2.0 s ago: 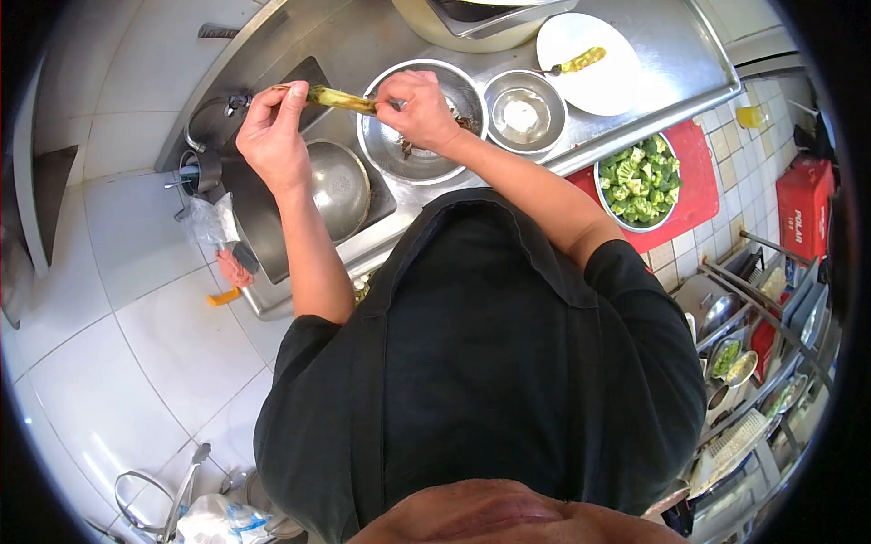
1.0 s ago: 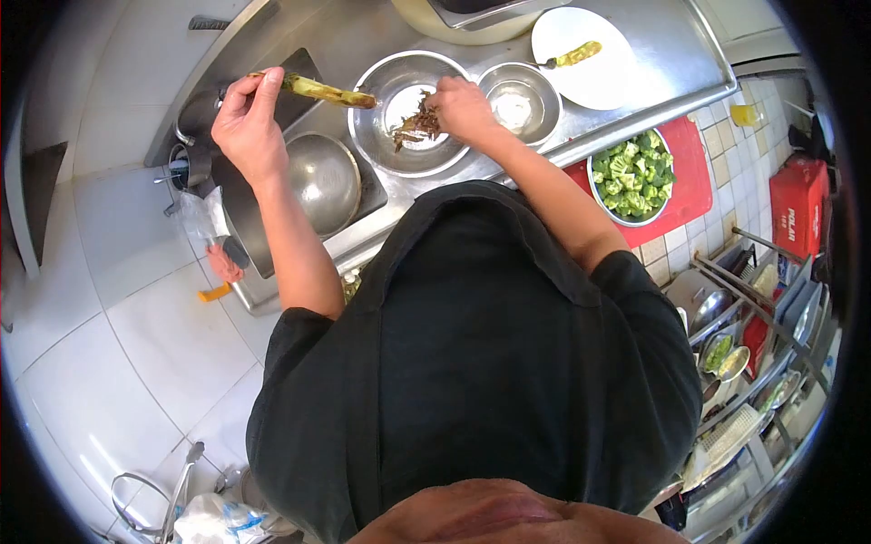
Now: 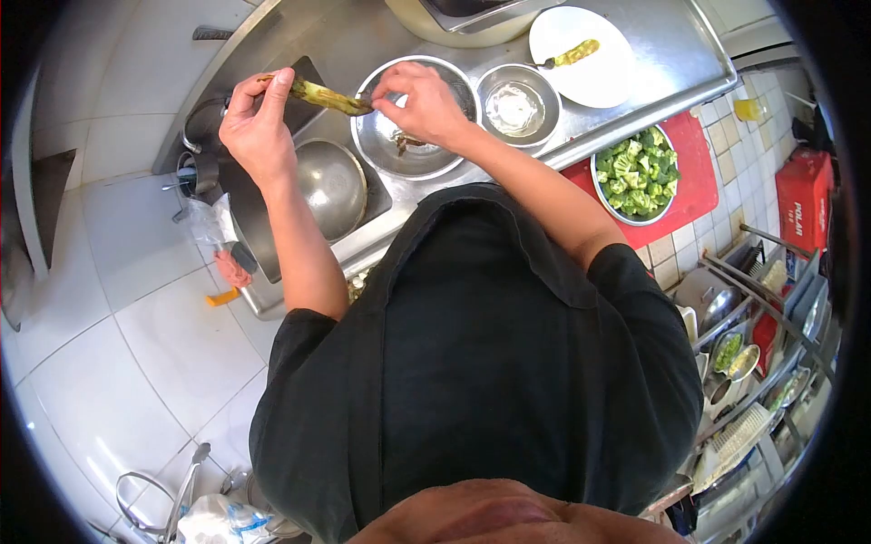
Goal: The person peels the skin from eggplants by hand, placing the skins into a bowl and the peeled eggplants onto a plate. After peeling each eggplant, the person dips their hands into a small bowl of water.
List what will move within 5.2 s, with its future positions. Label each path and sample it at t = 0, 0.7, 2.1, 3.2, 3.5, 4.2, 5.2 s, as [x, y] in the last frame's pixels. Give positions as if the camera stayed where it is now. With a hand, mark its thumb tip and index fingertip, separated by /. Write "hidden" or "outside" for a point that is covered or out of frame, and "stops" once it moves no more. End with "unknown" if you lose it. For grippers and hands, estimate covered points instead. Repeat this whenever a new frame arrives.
left hand: [283, 74]/[278, 74] [274, 82]/[268, 81] [295, 80]/[289, 78] [283, 88]/[280, 82] [281, 85]/[278, 78] [272, 85]/[270, 78] [261, 88]/[262, 77]
right hand: [380, 106]/[382, 99] [369, 111]/[373, 105] [373, 122]/[376, 115] [459, 102]/[460, 99] [525, 116]/[525, 114] [386, 123]/[388, 116] [408, 111]/[407, 118]

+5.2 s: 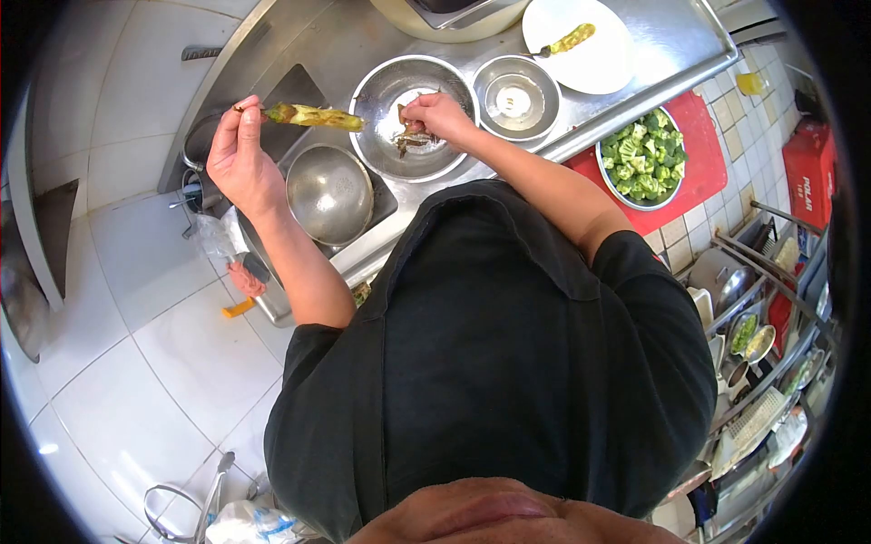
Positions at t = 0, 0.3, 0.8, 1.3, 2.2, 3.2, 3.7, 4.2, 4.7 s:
left hand: [248, 113]/[248, 101] [242, 115]/[243, 102] [253, 104]/[253, 92] [269, 97]/[274, 87] [239, 103]/[240, 90] [257, 96]/[261, 82] [252, 101]/[253, 90] stops
right hand: [404, 114]/[404, 121] [422, 127]/[426, 123] [363, 123]/[367, 114] [369, 118]/[369, 111] [415, 118]/[415, 115] [490, 96]/[483, 87] [386, 107]/[371, 107] [383, 108]/[374, 105] [382, 111]/[377, 113]

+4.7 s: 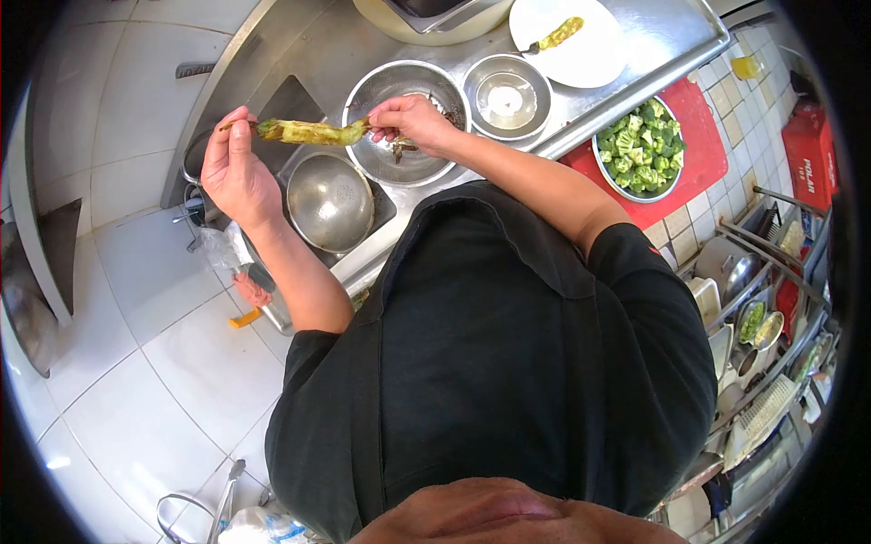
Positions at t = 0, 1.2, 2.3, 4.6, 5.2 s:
peeled yellow-green eggplant: [312, 132] [497, 64] [580, 40] [558, 44] [558, 44]
roasted eggplant with dark brown skin: hidden hidden hidden [343, 33] [363, 117]
left hand: [240, 124]/[240, 112] [462, 13]/[462, 4] [536, 66]/[531, 55] outside [340, 107]/[340, 105]
right hand: [372, 119]/[369, 121] [515, 117]/[516, 114] [515, 113]/[515, 106] [515, 103]/[515, 97] [366, 113]/[366, 105]

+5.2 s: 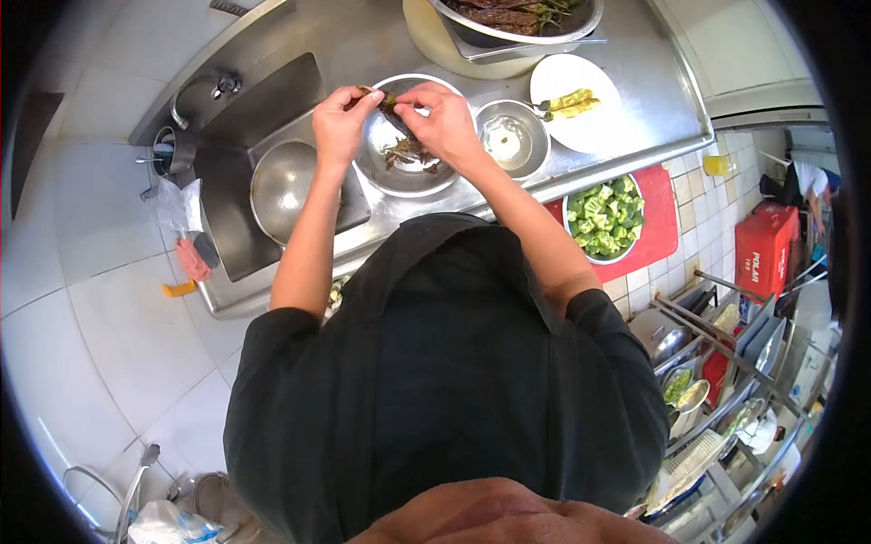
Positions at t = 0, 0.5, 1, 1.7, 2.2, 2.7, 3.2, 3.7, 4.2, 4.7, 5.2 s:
roasted eggplant with dark brown skin: [395, 112] [391, 110] [377, 111] [372, 109] [381, 112] [386, 115] [361, 101] [355, 96] [368, 105] [372, 105] [368, 115]
left hand: [376, 94]/[376, 92] [377, 97]/[378, 96] [344, 93]/[344, 90] [338, 89]/[340, 87] [359, 94]/[362, 95] [357, 95]/[360, 94] [324, 79]/[327, 75] [332, 74]/[333, 78] [339, 76]/[340, 79] [353, 82]/[354, 81] [339, 97]/[341, 97]
right hand: [402, 109]/[403, 101] [402, 107]/[405, 105] [421, 129]/[424, 130] [411, 125]/[408, 123] [392, 114]/[394, 105] [408, 112]/[411, 111] [438, 139]/[439, 141] [460, 136]/[455, 131] [496, 136]/[495, 133] [385, 109]/[389, 100] [389, 119]/[393, 115]

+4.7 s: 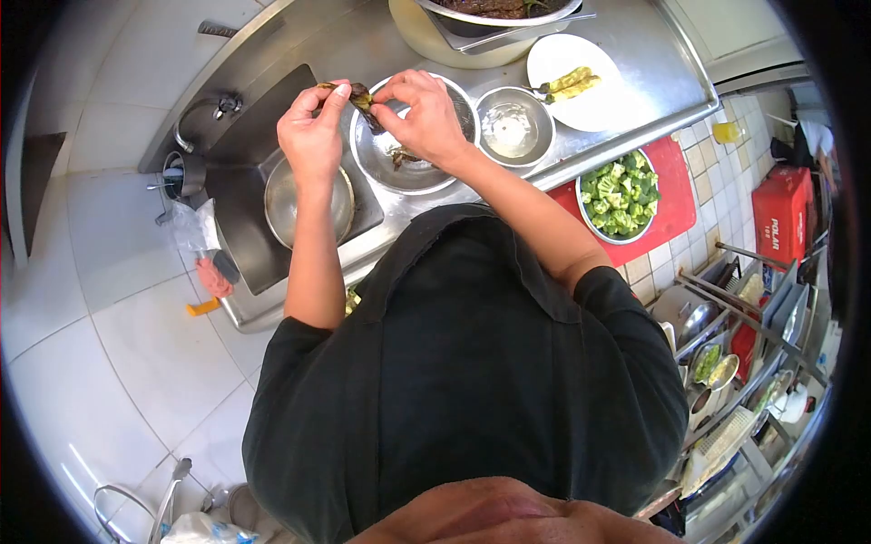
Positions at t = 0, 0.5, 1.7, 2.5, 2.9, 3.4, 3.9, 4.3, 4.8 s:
roasted eggplant with dark brown skin: [366, 107] [363, 118] [338, 108] [370, 112] [365, 119] stops
left hand: [343, 88]/[345, 87] [332, 104]/[334, 103] [295, 90]/[300, 85] [333, 92]/[336, 94] [338, 98]/[342, 103] [335, 107]/[338, 109] stops
right hand: [380, 110]/[383, 101] [385, 120]/[389, 115] [453, 124]/[451, 122] [407, 108]/[408, 95] [379, 122]/[379, 110] [388, 120]/[388, 114] [380, 119]/[380, 94] [380, 122]/[376, 100] [378, 125]/[380, 104]

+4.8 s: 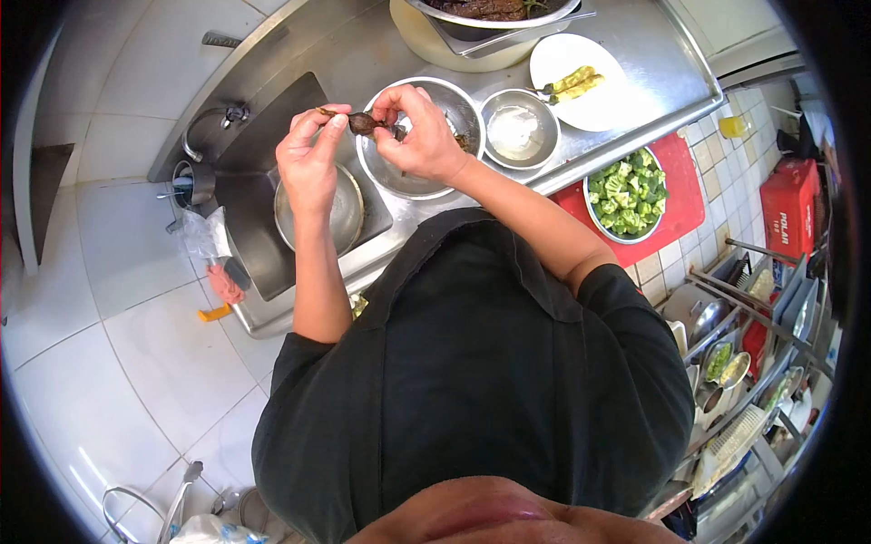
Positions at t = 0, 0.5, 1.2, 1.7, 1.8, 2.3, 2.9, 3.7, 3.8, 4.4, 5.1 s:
roasted eggplant with dark brown skin: [369, 125] [364, 128] [359, 124] [371, 123] [372, 123] [375, 124] [364, 122] [364, 134] [365, 134] [345, 125] [337, 124]
left hand: [341, 119]/[344, 113] [341, 120]/[343, 115] [325, 112]/[329, 108] [337, 113]/[339, 110] [339, 111]/[341, 108] [354, 111]/[355, 107] [332, 109]/[334, 110] [339, 122]/[344, 116] [335, 123]/[340, 117] [292, 117]/[295, 107] [294, 109]/[299, 101]
right hand: [381, 132]/[382, 112] [380, 129]/[379, 112] [451, 126]/[446, 122] [504, 127]/[500, 124] [474, 115]/[471, 110] [394, 125]/[391, 117] [408, 122]/[407, 115] [386, 130]/[384, 125] [386, 130]/[385, 125] [434, 121]/[432, 119] [440, 125]/[442, 124]

